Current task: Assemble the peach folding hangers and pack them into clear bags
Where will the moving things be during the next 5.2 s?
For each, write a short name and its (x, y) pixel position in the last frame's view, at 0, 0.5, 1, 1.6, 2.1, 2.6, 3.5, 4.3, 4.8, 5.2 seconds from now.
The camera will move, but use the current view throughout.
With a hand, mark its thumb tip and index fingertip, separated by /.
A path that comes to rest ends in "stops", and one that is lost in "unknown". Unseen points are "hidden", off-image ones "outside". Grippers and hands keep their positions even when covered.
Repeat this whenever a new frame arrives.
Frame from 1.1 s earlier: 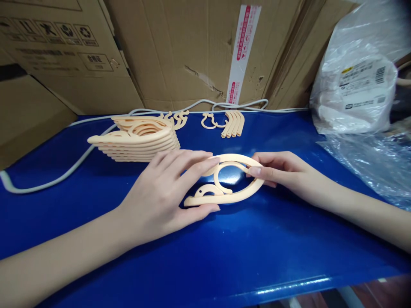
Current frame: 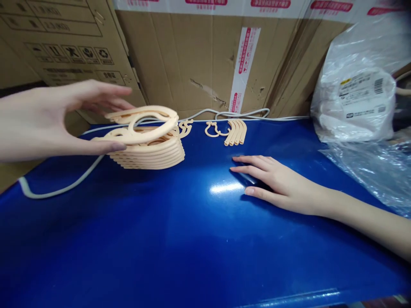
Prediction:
peach folding hanger: (177, 137) (144, 135) stops
long peach hanger arm: (239, 132) (239, 132) (239, 132) (239, 132) (239, 132) (239, 132) (239, 132) (239, 132) (238, 132) (261, 143)
long peach hanger arm: (244, 132) (244, 132) (244, 132) (244, 132) (244, 132) (244, 132) (244, 132) (244, 132) (243, 132) (266, 143)

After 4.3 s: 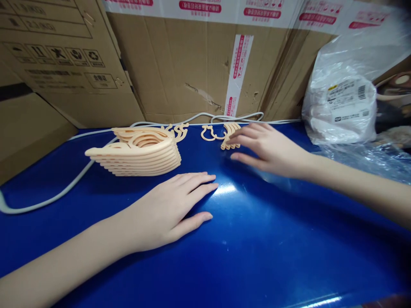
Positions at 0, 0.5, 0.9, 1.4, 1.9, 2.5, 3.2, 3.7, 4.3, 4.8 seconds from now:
long peach hanger arm: (234, 130) (234, 136) (257, 147) (226, 204) (228, 211) (228, 213) (225, 213) (227, 212) stops
long peach hanger arm: (239, 128) (239, 136) (261, 147) (221, 197) (228, 203) (225, 205) (223, 205) stops
peach hanger hook: (217, 137) (217, 137) (217, 137) (217, 137) (217, 137) (215, 137) (232, 165) (233, 177) (235, 186) (235, 186)
pair of small peach hanger clips: (181, 133) (181, 133) (181, 133) (181, 133) (181, 133) (181, 133) (181, 133) (181, 133) (181, 133) (195, 136)
pair of small peach hanger clips: (170, 128) (170, 128) (170, 128) (170, 128) (170, 128) (170, 128) (170, 128) (170, 128) (170, 128) (182, 130)
left hand: (211, 215)/(220, 190) (209, 216)/(218, 190) (209, 217)/(216, 190) (209, 210)/(205, 204) (208, 213)/(202, 213) (204, 211)/(198, 214) stops
right hand: (232, 156)/(226, 148) (230, 128)/(237, 123) (246, 136)/(248, 130) (229, 206)/(225, 203) (234, 216)/(234, 208) (217, 139)/(219, 137) (239, 171)/(240, 173) (236, 184)/(246, 188) (196, 134)/(197, 133) (166, 137)/(165, 139)

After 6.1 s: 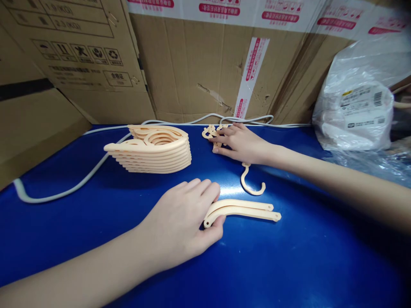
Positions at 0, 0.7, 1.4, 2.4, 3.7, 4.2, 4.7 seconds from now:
pair of small peach hanger clips: (217, 142) (221, 153) (217, 157) (225, 178) (218, 168) stops
left hand: (217, 212)/(211, 214) (218, 211)/(211, 213) (218, 212)/(211, 213) (218, 196)/(220, 193) (226, 201)/(217, 175) stops
right hand: (213, 149)/(209, 141) (219, 165)/(213, 152) (212, 143)/(201, 146) (230, 169)/(224, 168) (230, 163)/(226, 161) stops

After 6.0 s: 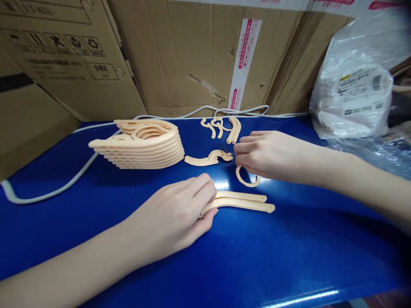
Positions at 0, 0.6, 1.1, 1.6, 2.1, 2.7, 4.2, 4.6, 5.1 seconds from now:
long peach hanger arm: (236, 203) (242, 210) (241, 210) (241, 212) (195, 204) (202, 178) (204, 178) stops
peach hanger hook: (241, 181) (220, 147) (221, 147) (222, 147) (225, 148) (231, 143) (235, 142) (231, 145) (230, 145)
left hand: (212, 204)/(210, 210) (215, 205)/(213, 210) (216, 205)/(210, 210) (216, 191)/(214, 192) (205, 164)/(206, 177) (205, 179)/(201, 184) (201, 183)/(202, 192) (203, 184)/(207, 189) (203, 186)/(211, 185)
right hand: (246, 159)/(248, 171) (217, 167)/(224, 167) (217, 168)/(225, 170) (220, 157)/(226, 170) (221, 158)/(226, 169) (224, 162)/(224, 161) (226, 157)/(231, 148) (225, 159)/(220, 143) (225, 161)/(221, 144)

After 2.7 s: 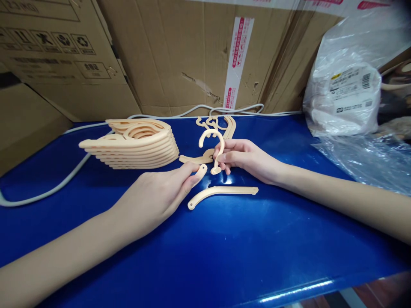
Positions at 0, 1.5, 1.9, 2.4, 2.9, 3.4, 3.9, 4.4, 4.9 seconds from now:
long peach hanger arm: (195, 177) (197, 177) (198, 178) (199, 178) (204, 181) stops
left hand: (197, 178)/(194, 183) (193, 181)/(194, 190) (195, 183)/(200, 187) (195, 184)/(204, 184) (197, 187)/(206, 180) (201, 190)/(203, 179) (198, 190)/(205, 179) stops
right hand: (216, 161)/(216, 160) (218, 155)/(223, 146) (217, 158)/(213, 141) (217, 159)/(213, 143) (216, 159)/(207, 146) (214, 164)/(210, 149) (212, 164)/(213, 146) (212, 163)/(214, 145) (213, 164)/(217, 145)

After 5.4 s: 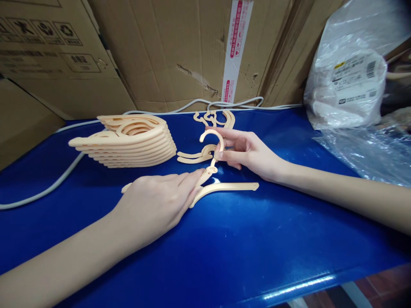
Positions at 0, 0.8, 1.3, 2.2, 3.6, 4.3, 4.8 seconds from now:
long peach hanger arm: (202, 179) (192, 186) (190, 197) (179, 208) (180, 216) (181, 212) (182, 212)
long peach hanger arm: (223, 187) (223, 187) (224, 191) (238, 176) (232, 190) stops
peach hanger hook: (221, 141) (218, 146) (216, 142) (211, 147) (210, 151) (213, 149) (216, 150)
left hand: (195, 186)/(204, 172) (195, 185)/(209, 167) (217, 173)/(207, 178) (215, 172)/(219, 176) (216, 179)/(212, 185) (216, 177)/(214, 183) (217, 180)/(215, 183)
right hand: (214, 157)/(202, 131) (209, 166)/(200, 150) (230, 192)/(227, 190) (236, 185)/(230, 181) (232, 196)/(235, 190) stops

